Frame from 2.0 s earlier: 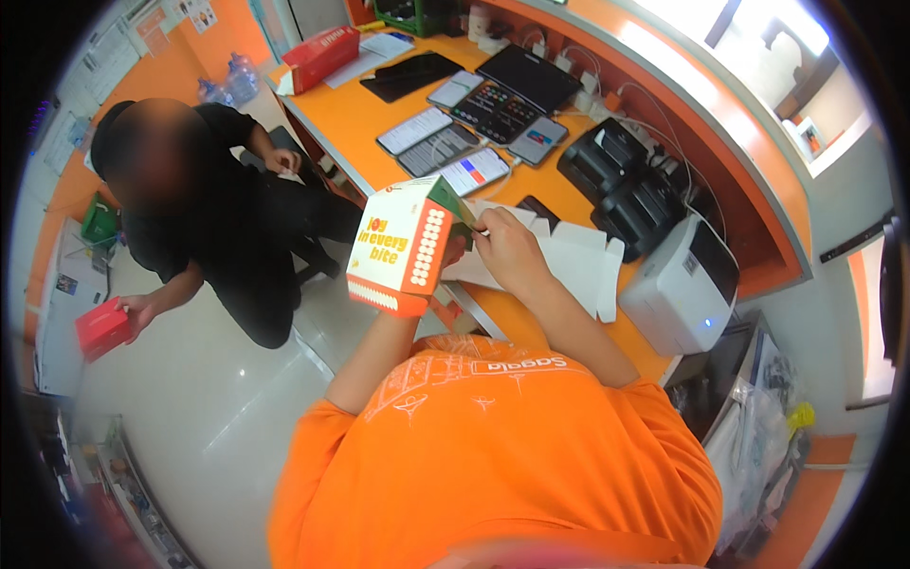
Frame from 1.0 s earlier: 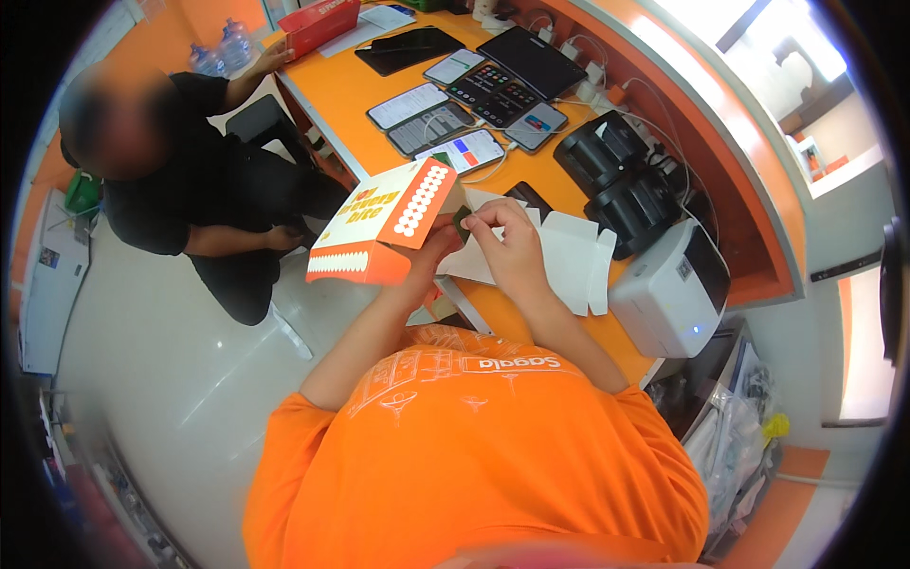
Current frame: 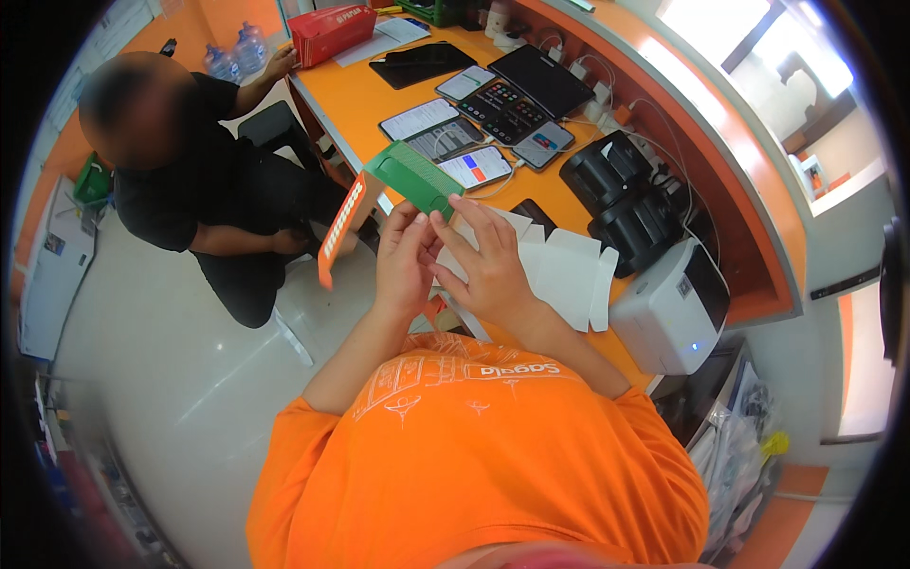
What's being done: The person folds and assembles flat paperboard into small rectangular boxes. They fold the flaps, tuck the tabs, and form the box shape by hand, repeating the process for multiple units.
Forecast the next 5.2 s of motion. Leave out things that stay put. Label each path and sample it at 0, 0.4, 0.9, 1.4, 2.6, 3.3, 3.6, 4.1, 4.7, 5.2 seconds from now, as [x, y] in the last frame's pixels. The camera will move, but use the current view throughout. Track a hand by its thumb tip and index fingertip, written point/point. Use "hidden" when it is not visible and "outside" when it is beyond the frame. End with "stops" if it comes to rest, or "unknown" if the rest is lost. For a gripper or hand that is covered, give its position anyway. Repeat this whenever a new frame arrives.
colorful printed paperboard box: [387, 192] [422, 202] [434, 187] [423, 226] [425, 218] [420, 192] [433, 170] [429, 171] [434, 192] [430, 219]
left hand: [425, 218]/[424, 199] [345, 198]/[365, 180] [436, 225]/[430, 188] [419, 217]/[418, 205] [424, 217]/[429, 191] [371, 181]/[381, 161] [442, 211]/[447, 198] [433, 228]/[439, 203] [454, 250]/[459, 225] [459, 242]/[458, 231]
right hand: [442, 263]/[438, 230] [475, 225]/[489, 179] [456, 232]/[457, 207] [460, 215]/[470, 203] [452, 244]/[455, 209] [454, 250]/[467, 209] [455, 244]/[462, 208] [465, 248]/[463, 235] [456, 244]/[469, 209] [471, 236]/[477, 224]

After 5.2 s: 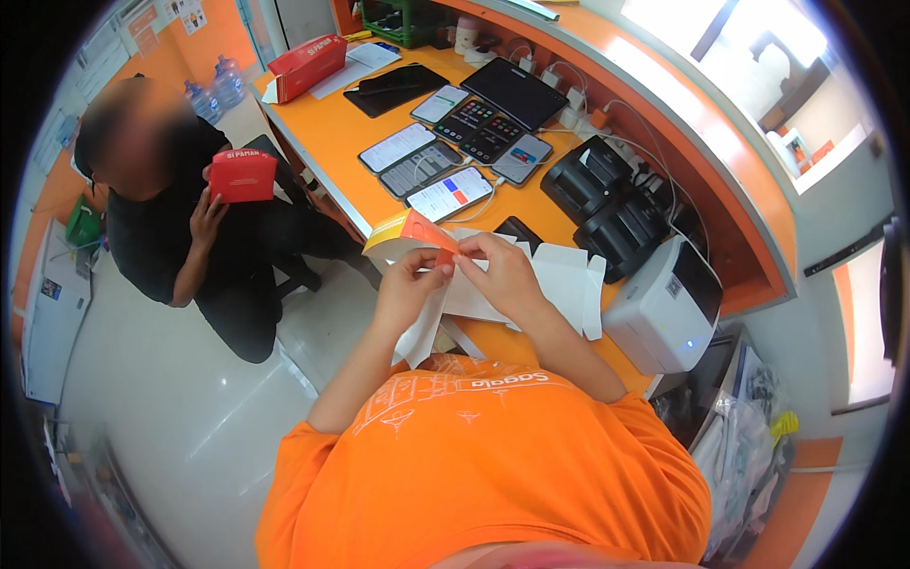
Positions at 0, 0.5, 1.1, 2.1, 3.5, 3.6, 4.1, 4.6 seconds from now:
colorful printed paperboard box: [415, 249] [418, 250] [408, 248] [399, 239] [382, 269] [383, 269] [381, 247] [369, 259]
left hand: [446, 269]/[444, 258] [443, 261]/[445, 250] [419, 247]/[415, 224] [311, 247]/[366, 212] [436, 270]/[436, 264] [436, 269]/[437, 264] [439, 271]/[438, 264] [438, 249]/[437, 230]
right hand: [457, 263]/[462, 250] [454, 255]/[457, 250] [445, 268]/[433, 240] [441, 262]/[429, 232] [458, 271]/[460, 263] [459, 270]/[460, 263] [455, 268]/[460, 266] [454, 272]/[446, 237]

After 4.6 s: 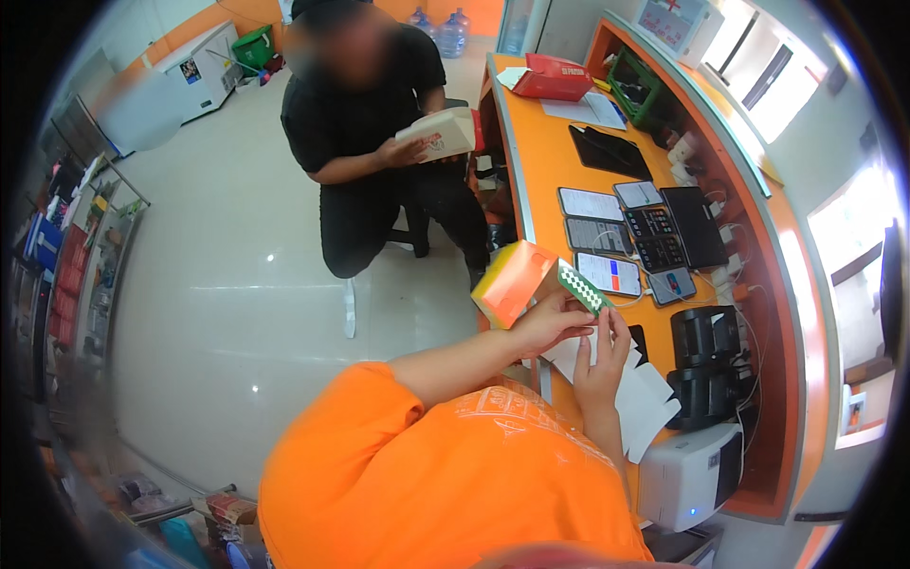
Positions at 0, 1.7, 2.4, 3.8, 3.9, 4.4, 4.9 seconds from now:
colorful printed paperboard box: [532, 280] [576, 299] [581, 314] [584, 315] [585, 313] [584, 307] [589, 304]
left hand: [591, 315]/[595, 299] [589, 323]/[594, 314] [598, 342]/[600, 333] [596, 337]/[608, 324] [596, 337]/[608, 323] [586, 307]/[594, 298] [598, 324]/[604, 316]
right hand: [587, 340]/[603, 311] [606, 348]/[615, 343] [608, 342]/[619, 340] [606, 349]/[612, 346] [601, 350]/[607, 344] [636, 336]/[646, 317] [675, 341]/[699, 313]

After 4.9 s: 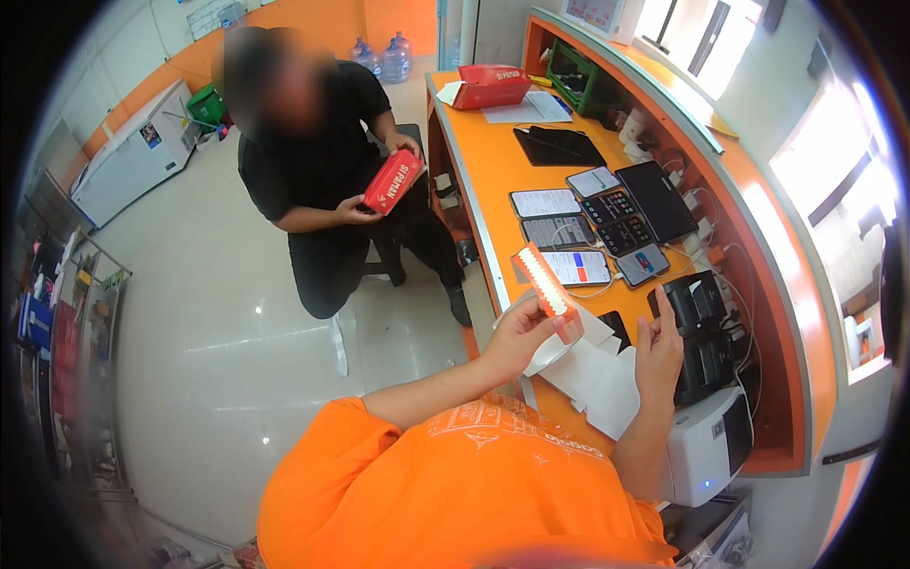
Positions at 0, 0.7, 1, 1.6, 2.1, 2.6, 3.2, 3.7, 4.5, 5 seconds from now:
colorful printed paperboard box: [549, 302] [557, 303] [569, 314] [589, 339] [558, 368] [552, 370] [573, 339] [560, 318] [622, 303] [662, 289]
left hand: [561, 320]/[567, 310] [574, 338]/[582, 330] [580, 348]/[586, 338] [564, 358]/[579, 321] [551, 336]/[571, 320] [549, 338]/[542, 328] [549, 333]/[551, 336] [524, 298]/[528, 306] [511, 308]/[506, 288] [531, 365]/[533, 360]
right hand: [648, 320]/[667, 286] [717, 375]/[736, 356] [728, 374]/[738, 352] [603, 361]/[618, 341] [623, 385]/[598, 348] [578, 370]/[570, 364] [590, 348]/[584, 336] [566, 352]/[579, 327] [615, 360]/[609, 351] [649, 342]/[642, 333]

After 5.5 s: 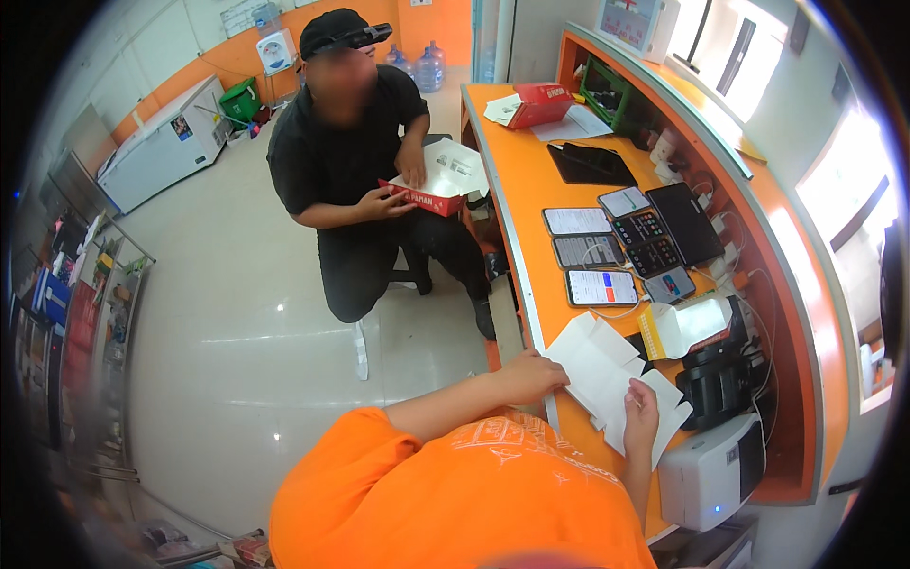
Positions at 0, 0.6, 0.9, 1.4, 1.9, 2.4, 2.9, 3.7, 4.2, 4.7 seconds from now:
colorful printed paperboard box: [611, 381] [617, 380] [621, 384] [619, 387] [619, 385] [624, 378] [621, 379] [669, 353] [666, 311] [588, 327]
left hand: [555, 387]/[563, 384] [559, 378]/[568, 373] [567, 377]/[575, 372] [557, 377]/[562, 355] [562, 385]/[565, 352] [571, 379]/[562, 328] [571, 375]/[573, 332] [546, 353]/[546, 342] [570, 375]/[589, 312] [530, 292]/[532, 272]
right hand: [625, 397]/[630, 382] [597, 417]/[599, 404] [600, 408]/[598, 403] [588, 407]/[588, 402] [588, 393]/[585, 387] [595, 392]/[601, 391] [585, 389]/[591, 380] [664, 371]/[668, 366] [619, 381]/[637, 355] [636, 324]/[655, 295]

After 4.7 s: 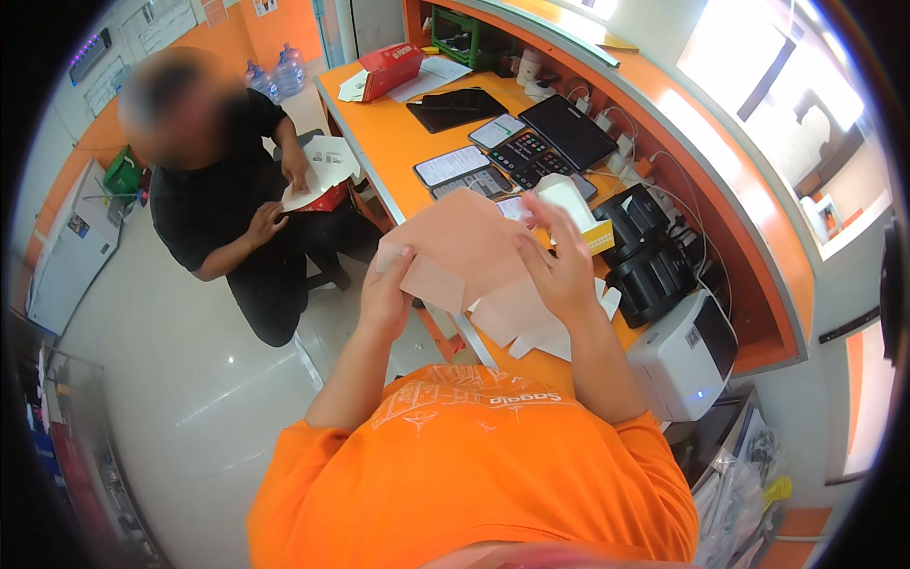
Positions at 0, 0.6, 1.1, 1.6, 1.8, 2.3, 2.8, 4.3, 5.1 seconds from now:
colorful printed paperboard box: [476, 263] [431, 248] [488, 238] [489, 236] [487, 228] [489, 231] [481, 237] [462, 239] [441, 236]
left hand: [408, 251]/[407, 231] [421, 261]/[418, 236] [455, 215]/[446, 200] [473, 236]/[464, 225] [479, 248]/[470, 234] [492, 268]/[485, 257] [491, 282]/[490, 270] [521, 316]/[521, 240] [488, 274]/[480, 242]
right hand: [522, 243]/[529, 208] [480, 267]/[476, 250] [527, 210]/[534, 205] [504, 239]/[514, 233] [499, 247]/[508, 240] [508, 265]/[520, 262] [503, 274]/[518, 269] [519, 250]/[533, 220] [516, 259]/[519, 233]

